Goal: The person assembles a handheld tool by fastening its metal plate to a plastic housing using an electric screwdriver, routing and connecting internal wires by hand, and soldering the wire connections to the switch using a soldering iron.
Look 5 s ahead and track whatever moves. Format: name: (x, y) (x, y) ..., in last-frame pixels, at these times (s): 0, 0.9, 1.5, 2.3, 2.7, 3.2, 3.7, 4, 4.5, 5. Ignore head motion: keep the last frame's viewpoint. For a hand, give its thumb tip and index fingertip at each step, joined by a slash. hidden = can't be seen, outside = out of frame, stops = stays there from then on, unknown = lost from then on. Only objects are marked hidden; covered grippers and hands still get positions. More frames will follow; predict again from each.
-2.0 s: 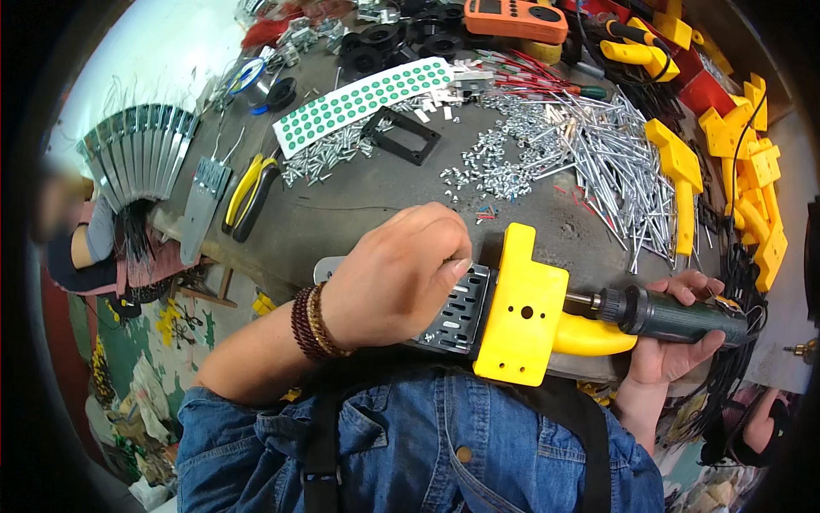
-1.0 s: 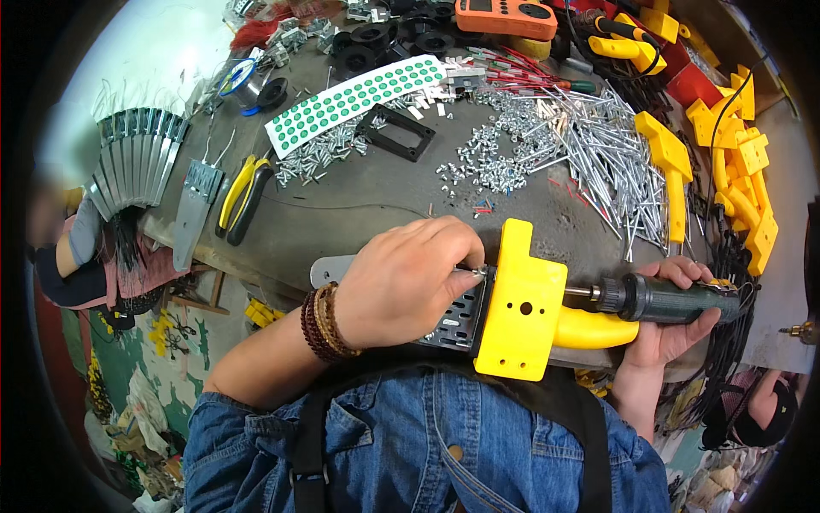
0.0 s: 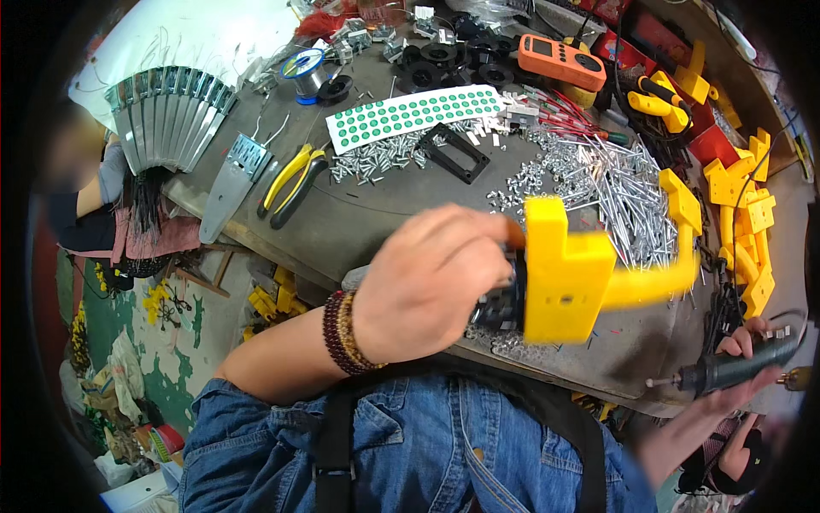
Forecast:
yellow tool housing with metal plate: (528, 285) (529, 282) (529, 282) (501, 286) (494, 292) (495, 300) (527, 334) (539, 331) (542, 322) (553, 333)
dark green electric screwdriver: (730, 368) (699, 289) (711, 329) (711, 329) (711, 329) (711, 329) hidden hidden hidden hidden
sheet of green stickers: (413, 114) (424, 98) (546, 320) (495, 223) (493, 222) (489, 169) (493, 142) stops
small component with red and black wires: hidden hidden hidden hidden hidden hidden hidden hidden (556, 95) (567, 78)
left hand: (493, 282)/(492, 275) (365, 109)/(372, 82) (491, 359)/(541, 324) (467, 330)/(518, 274) (453, 328)/(505, 284) (482, 305)/(509, 193) (513, 304)/(509, 281) (519, 302)/(510, 286) (517, 318)/(498, 309) (513, 294)/(518, 280)
right hand: (767, 374)/(765, 332) (687, 296)/(705, 277) (541, 352)/(550, 359) (586, 363)/(576, 344) (591, 378)/(609, 314) (626, 263)/(625, 231) (577, 136)/(578, 129) (544, 103)/(550, 99) (561, 94)/(563, 91) (559, 89)/(558, 77)

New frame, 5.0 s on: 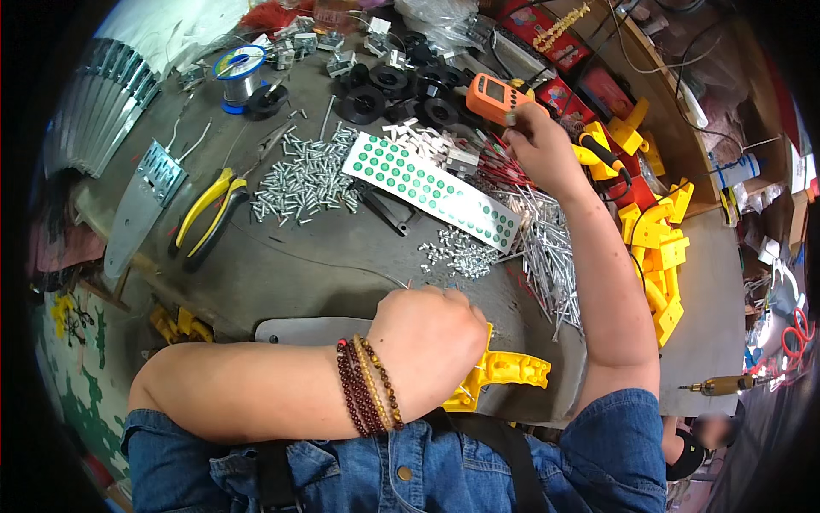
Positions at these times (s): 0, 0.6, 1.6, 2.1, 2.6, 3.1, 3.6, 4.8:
yellow tool housing with metal plate: (477, 372) (471, 371) (461, 394) (472, 391) (470, 394) (464, 395) (447, 396) (436, 409)
small component with red and black wires: (512, 126) (543, 123) (489, 330) (507, 350) hidden hidden hidden hidden
left hand: (448, 347)/(452, 334) (448, 364)/(453, 336) (470, 339)/(456, 333) (467, 362)/(462, 353) (479, 359)/(469, 350) (482, 356)/(468, 350) (482, 350)/(464, 343) (483, 351)/(461, 342)
right hand: (502, 137)/(503, 123) (525, 124)/(524, 115) (507, 351)/(508, 346) (492, 353)/(483, 340) (493, 354)/(486, 339) (525, 357)/(510, 343) (507, 361)/(513, 361) (475, 352)/(479, 345)

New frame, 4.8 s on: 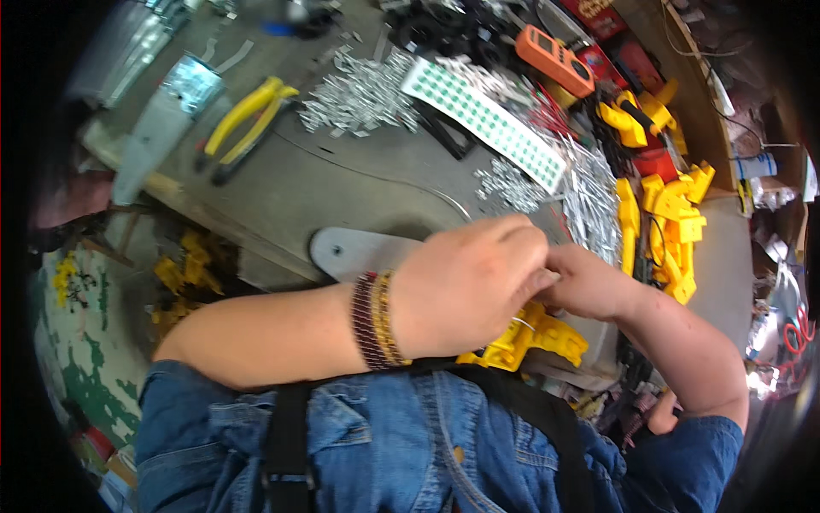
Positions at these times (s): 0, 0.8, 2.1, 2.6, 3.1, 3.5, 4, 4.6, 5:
yellow tool housing with metal plate: (507, 339) (505, 338) (482, 331) stops
small component with red and black wires: hidden hidden (525, 276) (543, 268) (548, 254) (524, 247) (538, 255) (513, 252) (519, 252)
left hand: (547, 282)/(525, 271) (507, 274)/(509, 254) (527, 266)/(519, 252) (532, 286)/(535, 247) (513, 272)/(517, 253) (528, 240)/(526, 228) (501, 288)/(502, 250) (504, 266)/(505, 251) (512, 267)/(510, 253)
right hand: (519, 291)/(520, 286) (540, 282)/(537, 264) (565, 289)/(572, 280) (533, 298)/(531, 285) (537, 273)/(544, 269) (514, 267)/(514, 247) (533, 270)/(521, 255) (516, 281)/(507, 268) (515, 282)/(507, 275)

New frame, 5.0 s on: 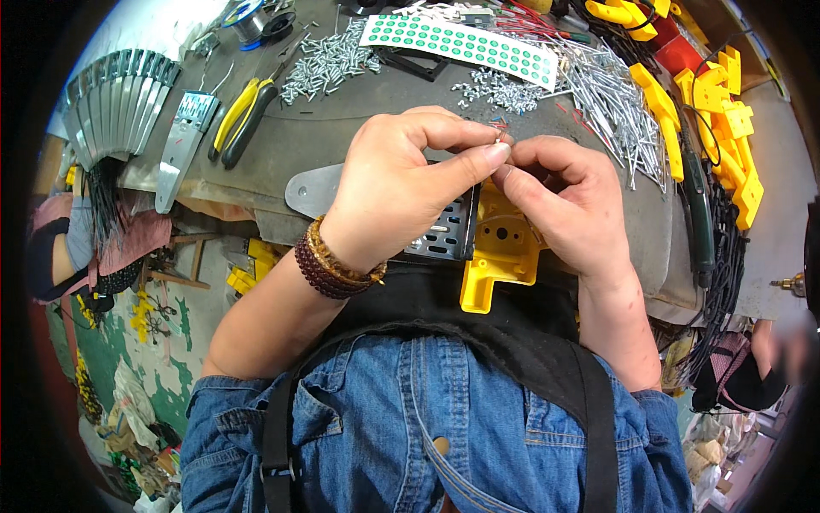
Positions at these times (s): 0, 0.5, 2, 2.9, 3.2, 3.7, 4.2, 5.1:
small component with red and black wires: (501, 141) (507, 162) (544, 189) (556, 183) (546, 184) (529, 141) (536, 140) (525, 157)
small white wire sleeve: hidden hidden hidden hidden hidden hidden (560, 124) (516, 143)
left hand: (493, 155)/(494, 146) (471, 176)/(478, 168) (525, 184)/(512, 179) (539, 196)/(531, 180) (531, 200)/(520, 189) (523, 163)/(517, 154) (511, 151)/(508, 143) (512, 158)/(508, 112)
right hand: (506, 174)/(503, 173) (537, 192)/(534, 172) (554, 186)/(557, 179) (574, 178)/(575, 178) (565, 189)/(571, 188) (456, 5)/(458, 5) (574, 147)/(566, 123) (551, 151)/(546, 143)

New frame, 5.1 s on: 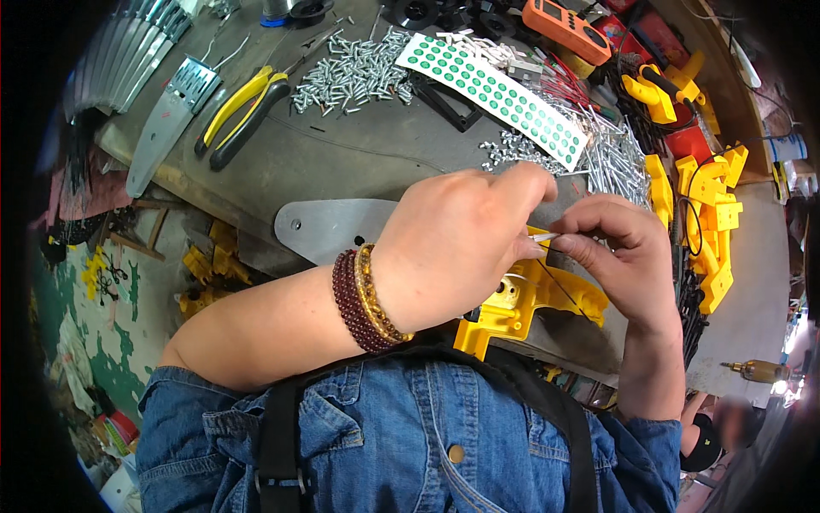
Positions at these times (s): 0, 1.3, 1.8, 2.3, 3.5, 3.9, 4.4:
small component with red and black wires: (548, 254) (544, 239) (571, 262) stops
small white wire sleeve: (543, 237) (530, 204) (554, 268) stops
left hand: (529, 243)/(543, 199) (515, 222)/(506, 211) (508, 303)/(515, 300) (516, 296)/(520, 285) (520, 301)/(541, 292) (528, 307)/(542, 294) (526, 299)/(539, 284)
right hand: (566, 242)/(565, 234) (602, 259)/(595, 253) (579, 301)/(580, 286) (553, 302)/(561, 291) (557, 293)/(563, 301) (564, 279)/(566, 301) (547, 290)/(561, 301)

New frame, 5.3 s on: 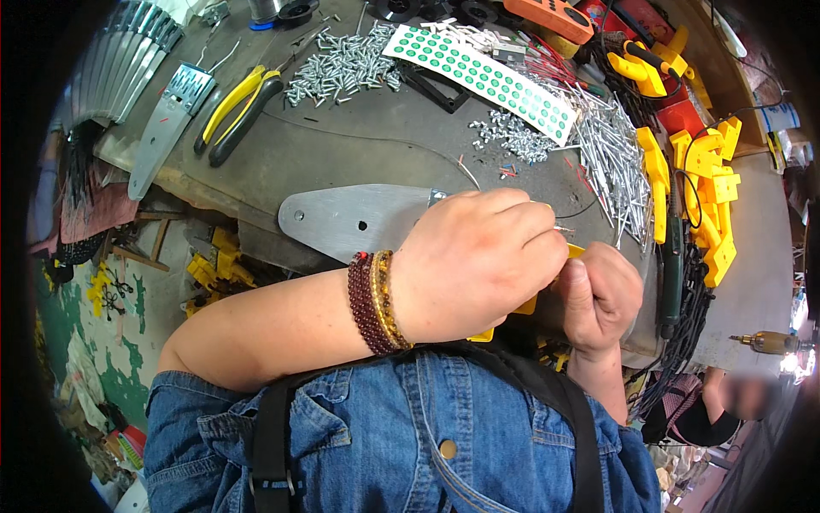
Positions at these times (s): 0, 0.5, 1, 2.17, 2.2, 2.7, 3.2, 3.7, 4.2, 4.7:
yellow tool housing with metal plate: (493, 269) (526, 280) (492, 235) stops
spare metal heating plate: (167, 127) (167, 127) (173, 107) (157, 93) stops
black power cord: hidden hidden (698, 310) (660, 316) (665, 318) (650, 299) (639, 287) (645, 290) (675, 300) (667, 321)
small white wire sleeve: hidden hidden hidden hidden hidden hidden hidden hidden (578, 325) (567, 343)
left hand: (530, 273)/(541, 256) (532, 279)/(546, 268) (216, 136)/(188, 89) (562, 346)/(548, 333) (553, 346)/(546, 334) (580, 320)/(580, 296) (565, 111)/(547, 103) (509, 201)/(517, 188) (558, 328)/(571, 316) (554, 348)/(559, 335)
right hand: (557, 262)/(571, 284) (586, 369)/(594, 325) (686, 294)/(694, 302) (741, 247)/(737, 238) (722, 246)/(726, 239) (550, 337)/(560, 323) (561, 339)/(569, 329) (568, 323)/(573, 311) (585, 344)/(586, 328) (572, 361)/(561, 350)

